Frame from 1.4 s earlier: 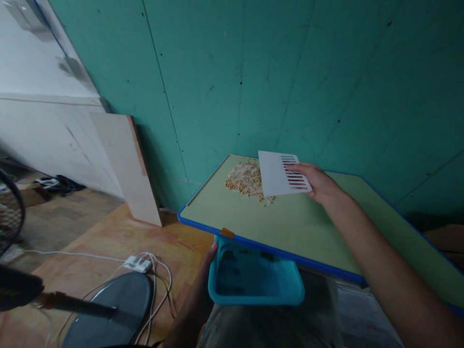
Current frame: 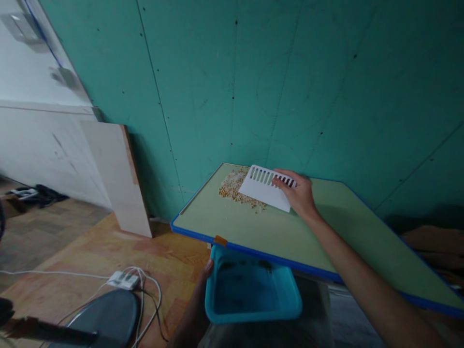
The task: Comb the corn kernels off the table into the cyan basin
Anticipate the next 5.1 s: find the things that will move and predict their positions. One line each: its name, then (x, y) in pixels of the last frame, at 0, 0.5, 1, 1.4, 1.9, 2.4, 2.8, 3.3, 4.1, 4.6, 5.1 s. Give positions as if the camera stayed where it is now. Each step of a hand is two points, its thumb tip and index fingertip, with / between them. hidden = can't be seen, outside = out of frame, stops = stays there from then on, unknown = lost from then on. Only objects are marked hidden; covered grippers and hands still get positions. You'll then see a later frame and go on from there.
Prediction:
white slotted plastic comb: (267, 188) (263, 190) (261, 190) (259, 192) (258, 194) (256, 196) (255, 199) (254, 202) (261, 205) (260, 218) (260, 229)
left hand: (216, 255)/(226, 247) (215, 259)/(229, 252) (216, 259)/(230, 251) (215, 259)/(233, 252) (216, 260)/(231, 250) (214, 259)/(230, 251) (214, 258)/(229, 249) (208, 257)/(223, 251) (206, 257)/(222, 252) (210, 258)/(229, 253) (211, 258)/(228, 253)
right hand: (274, 179)/(274, 172) (270, 181)/(268, 175) (268, 183)/(265, 177) (265, 184)/(263, 178) (265, 185)/(262, 179) (262, 187)/(260, 181) (262, 188)/(260, 182) (261, 190)/(259, 184) (269, 194)/(268, 188) (268, 205)/(265, 198) (268, 213)/(265, 205)

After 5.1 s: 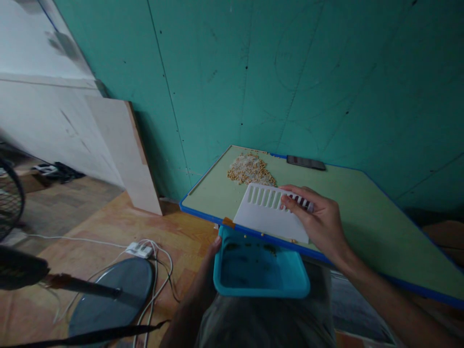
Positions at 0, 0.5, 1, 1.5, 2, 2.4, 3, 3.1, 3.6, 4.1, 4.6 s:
white slotted plastic comb: (273, 213) (269, 215) (280, 184) (265, 160) (268, 164) (264, 167) (252, 149) (244, 149) (239, 160) (238, 162) (236, 164)
cyan plastic basin: (260, 267) (262, 267) (260, 267) (258, 265) (255, 266) (236, 257) (236, 253) (235, 256) (240, 256) stops
pile of corn kernels: (250, 170) (250, 171) (244, 170) (244, 170) (244, 170) (244, 170) (244, 170) (244, 170) (244, 170) (244, 170) (227, 174)
left hand: (220, 238)/(236, 234) (223, 238)/(239, 233) (222, 238)/(236, 232) (219, 236)/(231, 228) (222, 239)/(232, 231) (206, 233)/(219, 227) (202, 238)/(201, 229) (202, 238)/(202, 229) (202, 234)/(216, 231) (203, 241)/(202, 230) (204, 235)/(214, 232)
right hand: (283, 197)/(280, 189) (283, 200)/(278, 191) (293, 175)/(294, 165) (276, 149)/(275, 144) (281, 152)/(280, 150) (278, 154)/(277, 153) (267, 139)/(265, 136) (260, 138)/(258, 136) (251, 149)/(249, 146) (249, 151)/(248, 146) (247, 154)/(246, 148)

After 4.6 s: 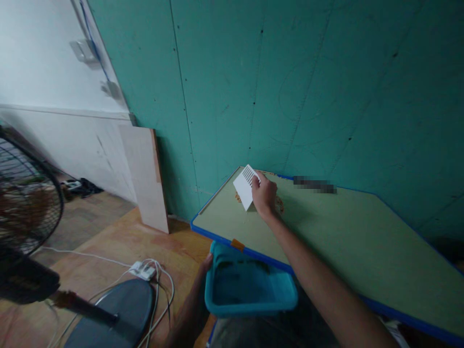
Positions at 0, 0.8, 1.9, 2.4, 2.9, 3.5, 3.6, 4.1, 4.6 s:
white slotted plastic comb: (245, 186) (244, 188) (242, 191) (242, 192) (242, 192) (241, 194) (241, 196) (240, 195) (239, 200)
cyan plastic basin: (249, 283) (248, 281) (239, 278) (239, 278) (210, 272) (208, 270) (210, 274) (209, 266) (202, 266)
pile of corn kernels: (238, 197) (236, 198) (231, 200) (230, 200) (229, 201) (225, 204) (224, 205) (225, 203) (255, 178)
left hand: (213, 256)/(222, 254) (212, 253)/(225, 250) (207, 251)/(222, 244) (206, 252)/(219, 248) (179, 253)/(186, 244) (173, 251)/(181, 245) (178, 251)/(185, 246) (177, 247)/(183, 242) (175, 243)/(177, 239)
right hand: (256, 177)/(254, 171) (254, 178)/(252, 174) (256, 182)/(252, 179) (255, 182)/(252, 180) (256, 183)/(252, 180) (255, 184)/(251, 181) (254, 183)/(250, 182) (253, 184)/(248, 183) (249, 185)/(245, 185)

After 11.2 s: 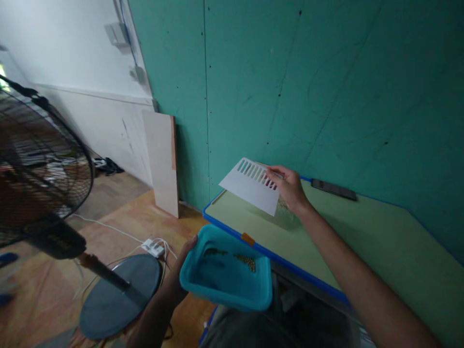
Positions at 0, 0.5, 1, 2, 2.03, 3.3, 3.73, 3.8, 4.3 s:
white slotted plastic comb: (254, 185) (308, 189) (314, 189) (311, 195) (310, 195) (314, 196) (330, 192) (331, 192) (328, 194)
cyan plastic basin: (227, 271) (247, 277) (255, 283) stops
left hand: (199, 236)/(209, 231) (216, 242)/(228, 239) (226, 251)/(232, 250) (225, 249)/(234, 250) (225, 249)/(234, 250) (226, 248)/(232, 246) (227, 247)/(236, 243) (227, 248)/(237, 244) unknown
right hand: (267, 171)/(265, 170) (329, 175)/(324, 174) (337, 179)/(333, 178) (328, 188)/(325, 188) (328, 188)/(325, 188) (335, 187)/(331, 186) (357, 187)/(352, 184) (359, 187)/(354, 184) (352, 188)/(348, 185)

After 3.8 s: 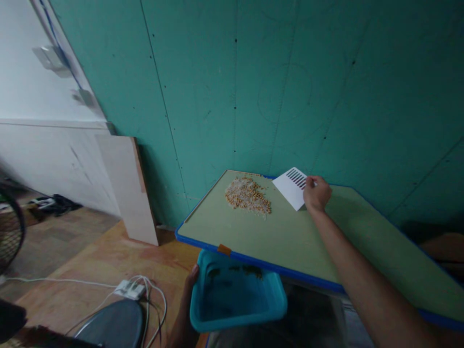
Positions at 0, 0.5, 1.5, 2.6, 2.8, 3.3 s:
white slotted plastic comb: (291, 188) (290, 190) (279, 195) (279, 196) (278, 196) (272, 194)
right hand: (310, 179)/(307, 178) (306, 181)/(303, 179) (289, 184)/(288, 185) (289, 188)/(287, 189) (289, 188)/(287, 189) (282, 181)/(281, 181)

